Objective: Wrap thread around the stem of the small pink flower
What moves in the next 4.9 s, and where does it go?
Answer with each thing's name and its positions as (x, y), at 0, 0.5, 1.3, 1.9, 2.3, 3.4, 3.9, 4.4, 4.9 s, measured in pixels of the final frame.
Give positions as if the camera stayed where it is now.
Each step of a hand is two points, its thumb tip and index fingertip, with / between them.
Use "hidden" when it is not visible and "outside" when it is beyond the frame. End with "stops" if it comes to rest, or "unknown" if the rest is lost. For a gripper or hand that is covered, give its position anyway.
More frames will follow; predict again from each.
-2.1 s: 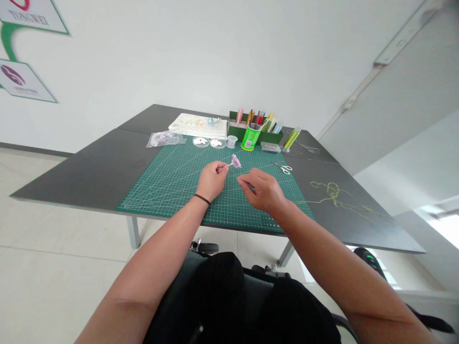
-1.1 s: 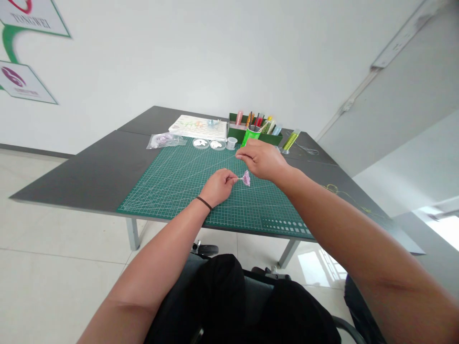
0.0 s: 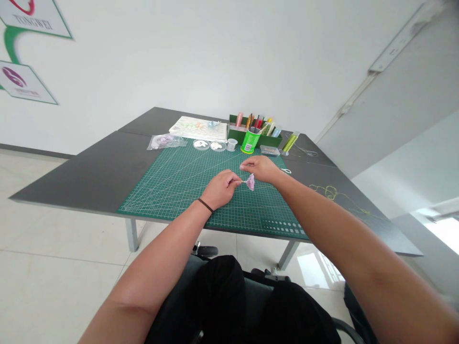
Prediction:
small pink flower with stem: (250, 182) (246, 178) (242, 167) (240, 168) (241, 169) (239, 168) (240, 169) (244, 177) (245, 182)
left hand: (240, 182)/(240, 186) (236, 178)/(237, 182) (233, 172)/(235, 174) (232, 171)/(233, 174) (233, 174)/(233, 178) (233, 172)/(233, 175) (233, 173)/(234, 175) (236, 179)/(236, 183) (236, 182)/(235, 187)
right hand: (241, 168)/(240, 170) (235, 185)/(240, 189) (236, 186)/(233, 176) (244, 187)/(243, 188) (244, 176)/(242, 176) (244, 186)/(242, 189) (244, 180)/(243, 182) (244, 169)/(242, 172) (239, 162)/(238, 162)

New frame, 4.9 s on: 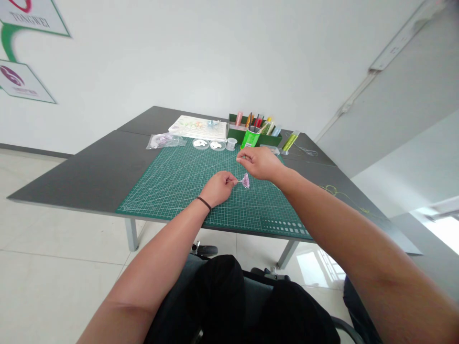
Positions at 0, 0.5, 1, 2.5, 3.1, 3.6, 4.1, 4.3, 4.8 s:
small pink flower with stem: (245, 181) (246, 182) (247, 182) (242, 165) (248, 166) stops
yellow-green thread: (331, 190) (330, 190) (331, 192) (339, 194) (344, 192) (346, 193) (350, 192) stops
left hand: (235, 181)/(235, 186) (236, 182)/(236, 186) (236, 181)/(237, 186) (235, 170)/(236, 172) (240, 170)/(240, 172) (241, 171)/(243, 173) stops
right hand: (238, 160)/(237, 161) (240, 161)/(240, 163) (241, 167)/(241, 169) (238, 180)/(234, 170) (243, 169)/(246, 173) (244, 170)/(248, 174) stops

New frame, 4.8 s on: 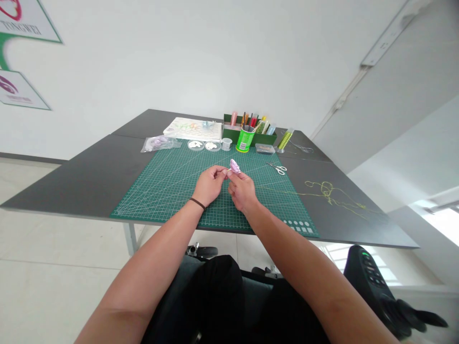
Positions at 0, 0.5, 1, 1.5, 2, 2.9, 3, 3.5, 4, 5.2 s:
small pink flower with stem: (234, 167) (234, 166) (232, 166) (229, 166) (229, 165) (226, 170) (227, 170) (231, 181) (232, 183) (219, 168)
yellow-green thread: (326, 190) (329, 189) (326, 190) (323, 189) (323, 189) (318, 191) (319, 191) (315, 191) (314, 189) (311, 192)
left hand: (226, 171)/(228, 173) (226, 173)/(227, 172) (223, 172)/(225, 173) (221, 173)/(222, 170) (221, 172)/(224, 173) (218, 175)/(220, 178) (220, 176)/(222, 180) (221, 182)/(223, 186) (222, 184)/(224, 188) (211, 174)/(213, 178)
right hand: (227, 171)/(229, 174) (228, 171)/(229, 173) (226, 171)/(227, 173) (224, 173)/(222, 173) (224, 173)/(224, 173) (228, 183)/(229, 185) (229, 183)/(230, 184) (226, 161)/(225, 163) (226, 161)/(226, 162) (228, 188)/(230, 191)

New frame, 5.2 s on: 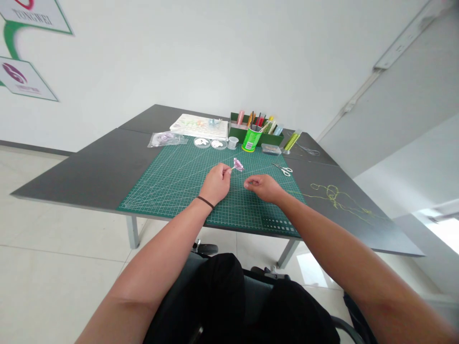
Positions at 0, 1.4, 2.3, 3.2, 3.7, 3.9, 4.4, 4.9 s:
small pink flower with stem: (237, 165) (241, 175) (246, 183) (241, 171) stops
left hand: (229, 171)/(230, 175) (232, 179)/(233, 182) (236, 183)/(238, 188) (232, 175)/(233, 178) (231, 174)/(232, 177) (230, 174)/(232, 176) (231, 176)/(232, 180) (232, 178)/(233, 183)
right hand: (244, 186)/(245, 188) (245, 172)/(245, 176) (240, 164)/(240, 166) (244, 185)/(245, 188) (247, 193)/(246, 197) (247, 192)/(247, 197) (245, 188)/(246, 193) (240, 178)/(239, 181)

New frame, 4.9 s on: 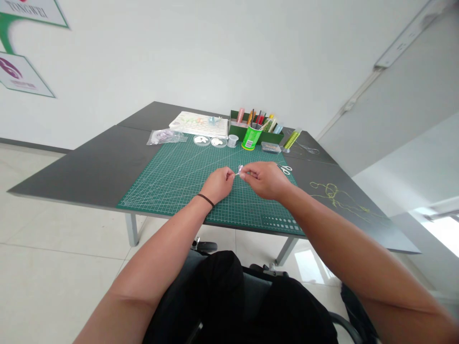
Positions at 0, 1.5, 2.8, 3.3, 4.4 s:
small pink flower with stem: (240, 170) (246, 174) (244, 167) (243, 165) (249, 178)

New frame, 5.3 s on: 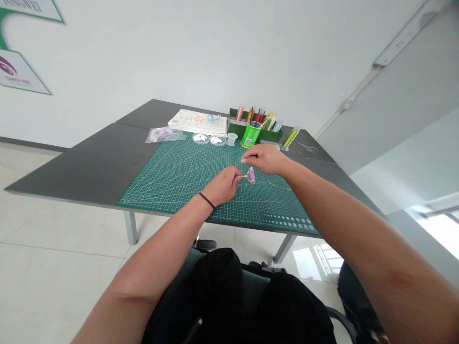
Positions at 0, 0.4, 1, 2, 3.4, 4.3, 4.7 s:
small pink flower with stem: (250, 175) (248, 173) (239, 159) (240, 162) (244, 175) (244, 169) (243, 165)
yellow-green thread: (278, 186) (328, 190) (328, 187) (329, 188) (274, 183) (325, 188) (326, 187)
left hand: (238, 178)/(239, 180) (235, 175)/(236, 179) (229, 166)/(230, 168) (230, 168)/(231, 170) (233, 176)/(234, 179) (234, 172)/(235, 175) (233, 170)/(235, 172)
right hand: (241, 162)/(241, 165) (238, 173)/(238, 175) (235, 182)/(234, 184) (240, 182)/(239, 186) (238, 160)/(239, 162) (233, 182)/(237, 183) (236, 180)/(236, 176)

